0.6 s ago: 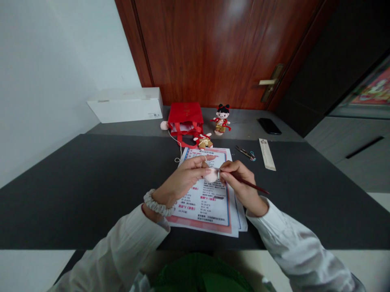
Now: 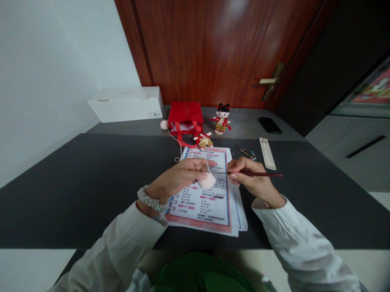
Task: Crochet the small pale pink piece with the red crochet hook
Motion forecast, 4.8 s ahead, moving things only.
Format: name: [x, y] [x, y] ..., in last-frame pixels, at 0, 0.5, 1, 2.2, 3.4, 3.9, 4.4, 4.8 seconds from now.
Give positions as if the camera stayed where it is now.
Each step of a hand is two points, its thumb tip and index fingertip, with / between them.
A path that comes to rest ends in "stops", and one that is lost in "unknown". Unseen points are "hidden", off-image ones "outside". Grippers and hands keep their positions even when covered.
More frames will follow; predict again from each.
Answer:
red crochet hook: [250, 174] [245, 169] [247, 174] [245, 176] [239, 187] [243, 166] [231, 187] [248, 173]
small pale pink crochet piece: [207, 181] [211, 177] [209, 170] [209, 167] [209, 165] [213, 171] [214, 173] [210, 174]
left hand: [209, 178]/[218, 167] [213, 173]/[214, 172] [213, 167]/[211, 171] [211, 165]/[211, 165] [211, 163]/[214, 156] [215, 169]/[216, 169] [221, 167]/[222, 154] [212, 170]/[217, 157]
right hand: [230, 177]/[233, 176] [231, 168]/[237, 173] [226, 169]/[230, 173] [224, 169]/[228, 174] [222, 175]/[223, 180] [228, 164]/[233, 169] [221, 179]/[219, 181] [229, 171]/[232, 172]

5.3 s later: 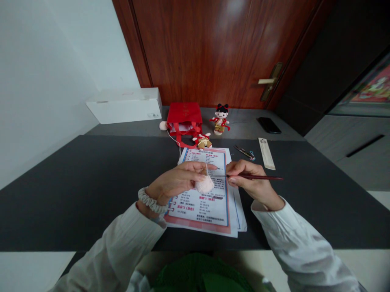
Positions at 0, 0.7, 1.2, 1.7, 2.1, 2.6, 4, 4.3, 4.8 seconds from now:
red crochet hook: [249, 177] [247, 172] [245, 178] [242, 183] [234, 196] [238, 188] [248, 176] stops
small pale pink crochet piece: [205, 184] [209, 176] [208, 170] [208, 166] [214, 177] [206, 166] [207, 181] [205, 185] [207, 174]
left hand: [208, 181]/[217, 170] [210, 172]/[210, 173] [211, 167]/[209, 172] [210, 165]/[214, 166] [220, 173]/[223, 166] [207, 164]/[209, 150] [210, 178]/[217, 167] [208, 183]/[217, 173] [212, 171]/[213, 167]
right hand: [229, 181]/[231, 179] [228, 172]/[233, 175] [223, 172]/[227, 176] [222, 174]/[225, 178] [220, 182]/[215, 185] [220, 178]/[220, 182] [228, 177]/[230, 177] [231, 180]/[233, 180] [226, 173]/[230, 175]

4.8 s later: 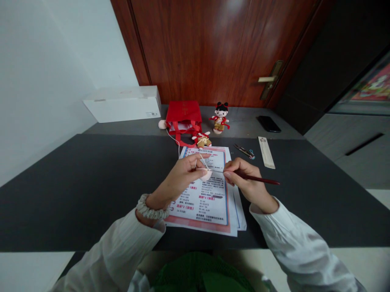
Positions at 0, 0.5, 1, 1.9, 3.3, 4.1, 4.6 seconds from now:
red crochet hook: [246, 176] [237, 186] [232, 196] [241, 184] [237, 186] [246, 177] [247, 177]
small pale pink crochet piece: [206, 174] [206, 167] [212, 175] [206, 169] [209, 174] [205, 180] [202, 187]
left hand: [210, 172]/[212, 168] [206, 166]/[210, 167] [217, 173]/[220, 163] [207, 168]/[208, 171] [216, 171]/[215, 155] [207, 178]/[215, 164] [205, 184]/[216, 176]
right hand: [224, 174]/[229, 176] [218, 177]/[220, 180] [218, 182]/[214, 186] [222, 179]/[223, 183] [217, 174]/[219, 178] [224, 178]/[227, 178] [228, 182]/[233, 181]

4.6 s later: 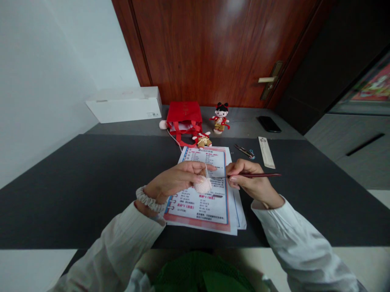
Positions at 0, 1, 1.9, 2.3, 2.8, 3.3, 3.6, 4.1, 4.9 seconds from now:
red crochet hook: [247, 175] [242, 178] [237, 188] [245, 171] [240, 187] [247, 177] [248, 178] [249, 180] [247, 172]
small pale pink crochet piece: [203, 185] [207, 167] [205, 165] [208, 171] [212, 177] [205, 178] [203, 185] [203, 187] [210, 175]
left hand: [207, 182]/[217, 174] [208, 165]/[209, 168] [207, 164]/[209, 166] [212, 170]/[211, 172] [218, 171]/[221, 157] [208, 177]/[215, 165] [206, 182]/[216, 172] [206, 183]/[217, 173] [215, 173]/[217, 161]
right hand: [229, 180]/[234, 179] [222, 171]/[225, 175] [218, 179]/[217, 184] [225, 168]/[229, 174] [221, 179]/[222, 180] [225, 178]/[228, 177] [228, 182]/[232, 182] [229, 186]/[233, 184] [227, 170]/[232, 173]

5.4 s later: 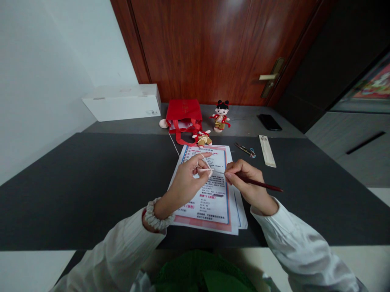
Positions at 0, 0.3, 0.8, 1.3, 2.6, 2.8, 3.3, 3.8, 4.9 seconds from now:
red crochet hook: [248, 180] [241, 192] [236, 194] [231, 201] [245, 176] [238, 173] [230, 198] [247, 178] [247, 177]
left hand: [210, 172]/[214, 159] [208, 170]/[210, 170] [209, 170]/[212, 173] [217, 173]/[217, 158] [206, 171]/[206, 175] [212, 174]/[210, 176] [219, 174]/[222, 161] [207, 176]/[216, 161] [211, 177]/[207, 180]
right hand: [225, 176]/[229, 178] [221, 181]/[224, 186] [216, 180]/[216, 185] [217, 184]/[209, 186] [224, 174]/[230, 176] [222, 169]/[227, 175] [218, 184]/[214, 186] [225, 178]/[229, 178] [225, 175]/[231, 178]

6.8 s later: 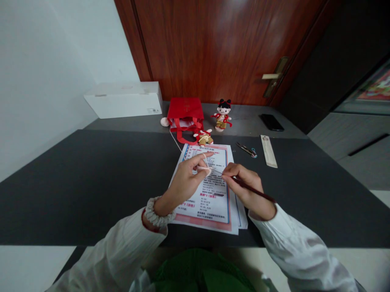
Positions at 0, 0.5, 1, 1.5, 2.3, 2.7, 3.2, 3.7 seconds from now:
red crochet hook: [244, 185] [242, 179] [243, 187] [250, 183] [243, 174] [246, 177] stops
small pale pink crochet piece: [207, 171] [211, 176] [211, 177] [207, 185] [213, 180] [211, 181] [214, 182] [214, 186]
left hand: [210, 169]/[212, 174] [217, 173]/[220, 166] [215, 173]/[219, 160] [209, 182]/[219, 170] [217, 180]/[222, 160] [215, 178]/[220, 164] [216, 181]/[222, 163] [215, 184]/[224, 166]
right hand: [223, 179]/[225, 183] [222, 172]/[226, 177] [222, 179]/[224, 181] [226, 183]/[231, 183] [226, 171]/[231, 174] [228, 175]/[234, 178] [229, 172]/[234, 175] [231, 174]/[237, 175]

